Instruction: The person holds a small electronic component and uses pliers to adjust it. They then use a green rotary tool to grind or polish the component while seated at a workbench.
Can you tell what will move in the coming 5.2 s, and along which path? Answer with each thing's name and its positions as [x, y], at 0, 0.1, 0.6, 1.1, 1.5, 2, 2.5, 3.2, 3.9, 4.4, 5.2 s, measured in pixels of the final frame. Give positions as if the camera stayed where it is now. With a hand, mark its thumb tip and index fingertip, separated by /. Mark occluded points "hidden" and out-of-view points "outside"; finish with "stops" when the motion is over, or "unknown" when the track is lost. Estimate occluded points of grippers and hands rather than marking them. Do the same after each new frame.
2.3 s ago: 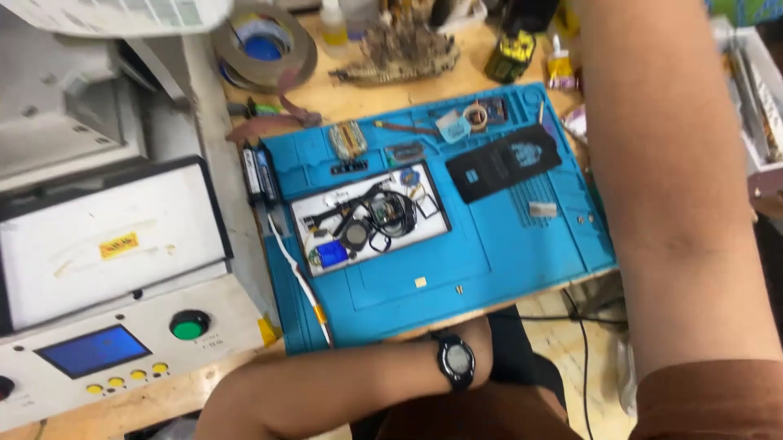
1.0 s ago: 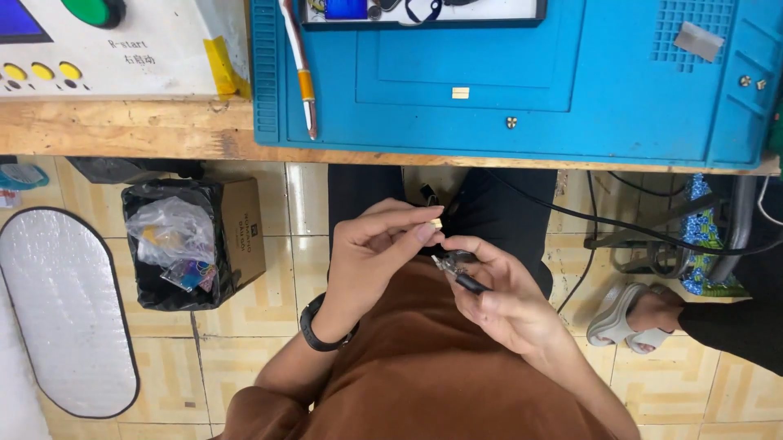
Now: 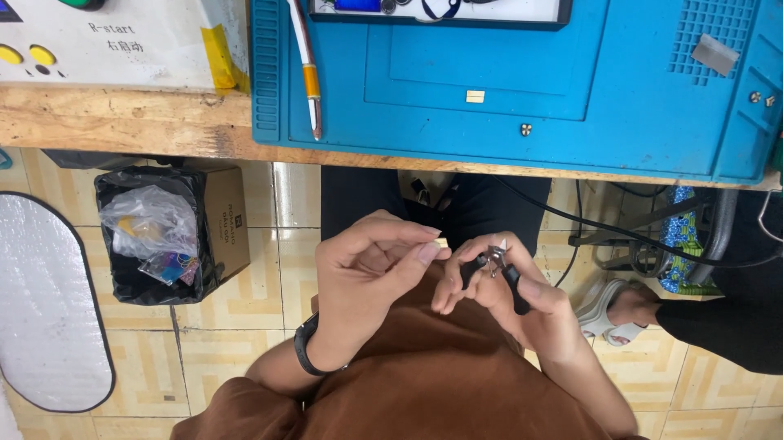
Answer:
black-handled cutting pliers: [499, 266] [501, 261] [474, 263] [473, 261] [475, 262] [473, 261] [474, 260] [472, 258] stops
small gold metal component: [440, 243] [442, 245] [452, 253] [454, 250] [457, 251] [457, 251] [457, 250] [456, 248] [455, 245] stops
left hand: [433, 249]/[433, 230] [436, 253]/[437, 236] [450, 263]/[446, 240] [453, 259]/[448, 242] [453, 260]/[451, 241] [457, 258]/[452, 244] [457, 260]/[452, 242] [458, 258]/[450, 242] [421, 235]/[424, 210] [444, 244]/[454, 244] [449, 246]/[449, 256]
right hand: [529, 289]/[458, 252] [526, 284]/[463, 250] [493, 274]/[450, 264] [489, 271]/[457, 269] [488, 271]/[458, 266] [486, 269]/[459, 266] [485, 266]/[458, 267] [484, 263]/[462, 265] [486, 260]/[459, 258] [477, 260]/[458, 254] [478, 260]/[457, 257]

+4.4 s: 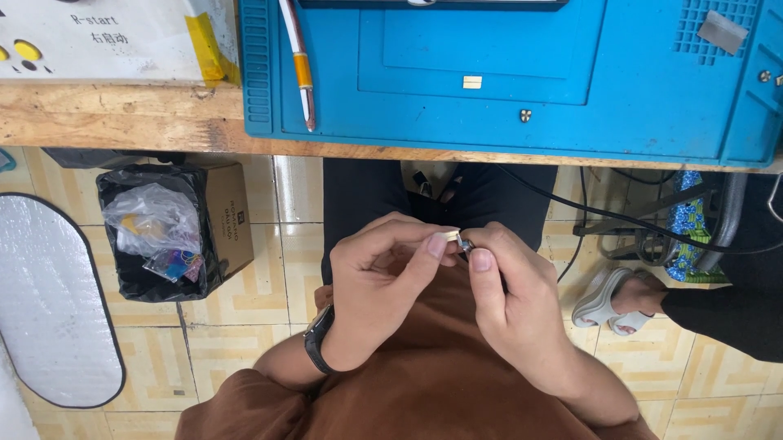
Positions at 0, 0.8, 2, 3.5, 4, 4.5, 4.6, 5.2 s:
black-handled cutting pliers: [466, 246] [465, 248] [483, 247] [486, 246] [488, 247] [491, 246] [493, 252] [496, 246]
small gold metal component: [450, 236] [451, 236] [474, 237] [481, 234] [482, 234] stops
left hand: [442, 237]/[452, 237] [448, 238]/[448, 249] [467, 238]/[469, 248] [475, 236]/[475, 248] [478, 236]/[475, 249] [484, 242]/[478, 249] [482, 242]/[480, 250] [477, 245]/[479, 250]
right hand: [476, 253]/[458, 247] [477, 252]/[456, 250] [491, 261]/[468, 259] [504, 249]/[482, 249] [505, 252]/[484, 248] [513, 254]/[493, 252] [513, 255]/[490, 252] [514, 249]/[486, 254]

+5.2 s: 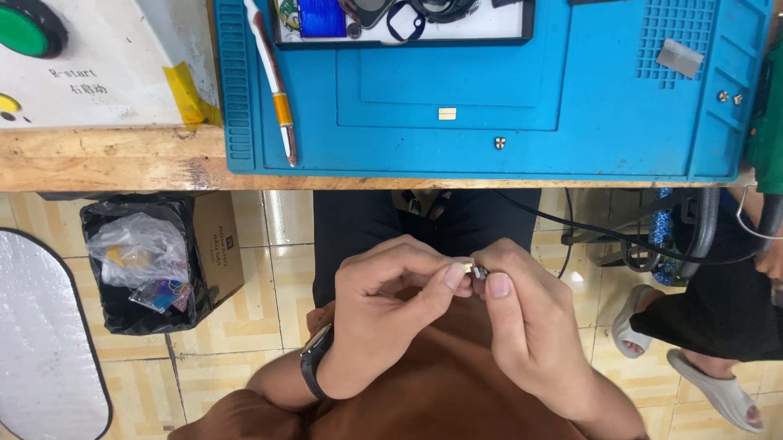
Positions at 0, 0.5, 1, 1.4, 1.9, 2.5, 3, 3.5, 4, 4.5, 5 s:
black-handled cutting pliers: [480, 273] [474, 271] [468, 269] [469, 267] [460, 266] [306, 350] [232, 404] [202, 424] [212, 415] [205, 418] outside
small gold metal component: [467, 268] [465, 266] [457, 265] [455, 262] [445, 262] [276, 363] [191, 428] outside [173, 437] outside outside
left hand: [460, 275]/[462, 279] [456, 275]/[458, 279] [452, 273]/[451, 275] [447, 270]/[449, 271] [440, 271]/[442, 268] [272, 378]/[279, 368] [188, 439]/[196, 431] outside outside/[177, 439] outside outside
right hand: [496, 276]/[470, 281] [486, 276]/[465, 277] [484, 271]/[462, 280] [484, 267]/[461, 278] [474, 267]/[455, 275] [303, 356]/[311, 350] [217, 413]/[243, 400] [185, 436]/[216, 422] [196, 427]/[226, 410] [189, 430]/[220, 409] outside/[191, 434]

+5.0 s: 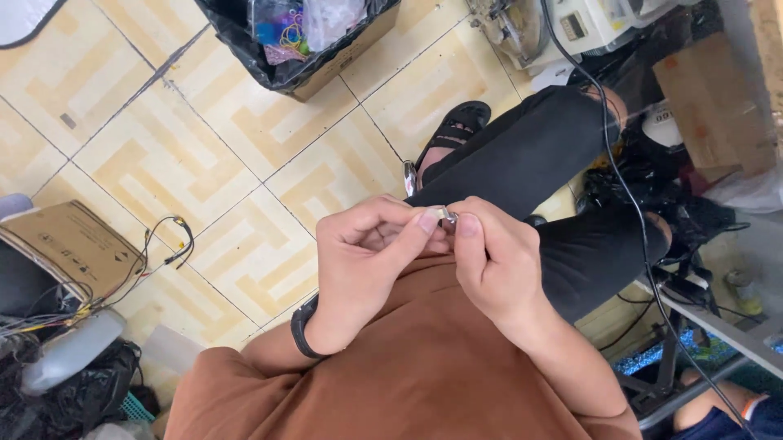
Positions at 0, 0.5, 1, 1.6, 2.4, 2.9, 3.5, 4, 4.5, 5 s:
black-handled cutting pliers: [449, 220] [557, 254] outside outside outside outside outside outside outside outside
small gold metal component: [439, 213] [475, 227] outside outside outside outside outside outside outside outside
left hand: [429, 219]/[433, 223] [476, 223]/[479, 239] outside outside outside outside outside outside outside outside
right hand: [469, 215]/[446, 222] [525, 240]/[520, 221] outside outside outside outside outside outside outside outside

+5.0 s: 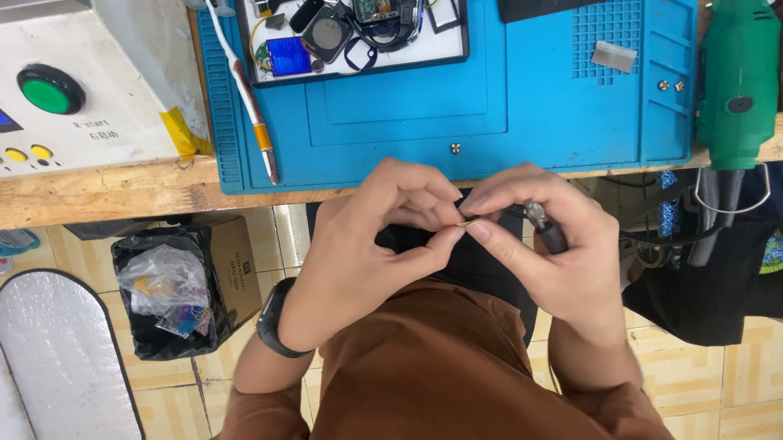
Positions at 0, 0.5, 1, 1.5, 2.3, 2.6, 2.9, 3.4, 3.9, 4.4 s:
black-handled cutting pliers: [542, 222] [521, 228] [572, 201] [576, 221] [602, 236] [602, 251] [603, 257] [606, 268] [600, 239] [583, 231]
small gold metal component: [469, 222] [484, 205] [500, 187] [495, 208] [535, 222] [532, 232] [534, 239] [536, 247] hidden hidden
small gold metal component: [462, 225] [480, 207] [496, 190] [495, 215] [524, 229] [519, 238] [521, 243] [523, 249] [517, 228] [497, 219]
left hand: [458, 230]/[449, 196] [456, 227]/[462, 207] [495, 218]/[487, 186] [478, 223]/[487, 216] [511, 245]/[502, 232] [504, 248]/[497, 237] [503, 253]/[497, 242] [508, 252]/[503, 244] [507, 250]/[497, 233] [492, 243]/[481, 221]
right hand: [474, 225]/[485, 207] [463, 226]/[466, 215] [504, 193]/[528, 189] [506, 208]/[522, 196] [532, 223]/[552, 216] [527, 235]/[550, 229] [527, 243]/[550, 236] [532, 247]/[553, 244] [528, 229]/[549, 225] [508, 216]/[531, 212]

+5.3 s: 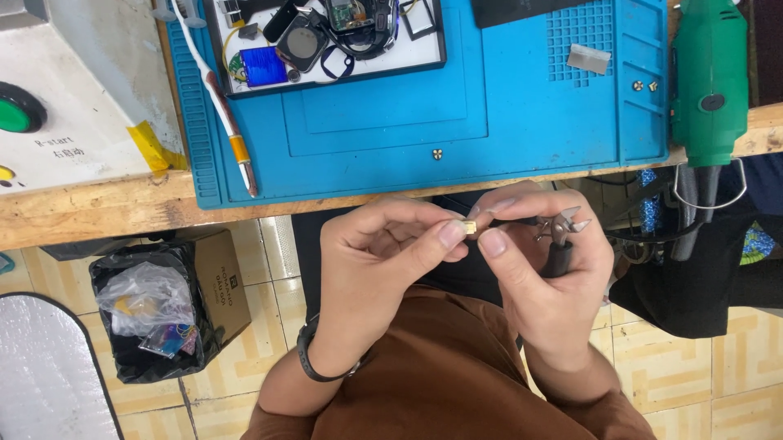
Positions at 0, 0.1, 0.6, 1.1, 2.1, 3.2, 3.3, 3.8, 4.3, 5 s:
black-handled cutting pliers: [559, 237] [558, 245] [566, 270] [571, 275] [598, 302] [595, 328] [595, 330] [604, 372] [609, 330] [607, 315]
small gold metal component: [470, 227] [467, 229] [474, 238] [476, 243] [497, 275] [497, 291] [497, 291] [498, 316] [497, 320] [493, 312]
left hand: [457, 236]/[452, 221] [454, 235]/[453, 221] [461, 244]/[460, 231] [463, 251]/[459, 240] [477, 295]/[479, 264] [466, 276]/[483, 273] [468, 285]/[485, 278] [489, 319]/[484, 299] [480, 323]/[480, 307] [482, 315]/[476, 301]
right hand: [488, 232]/[505, 215] [483, 235]/[499, 215] [478, 242]/[507, 230] [482, 247]/[509, 240] [504, 278]/[536, 276] [512, 301]/[535, 301] [509, 302]/[536, 302] [520, 320]/[544, 342] [504, 322]/[545, 320] [499, 306]/[545, 311]

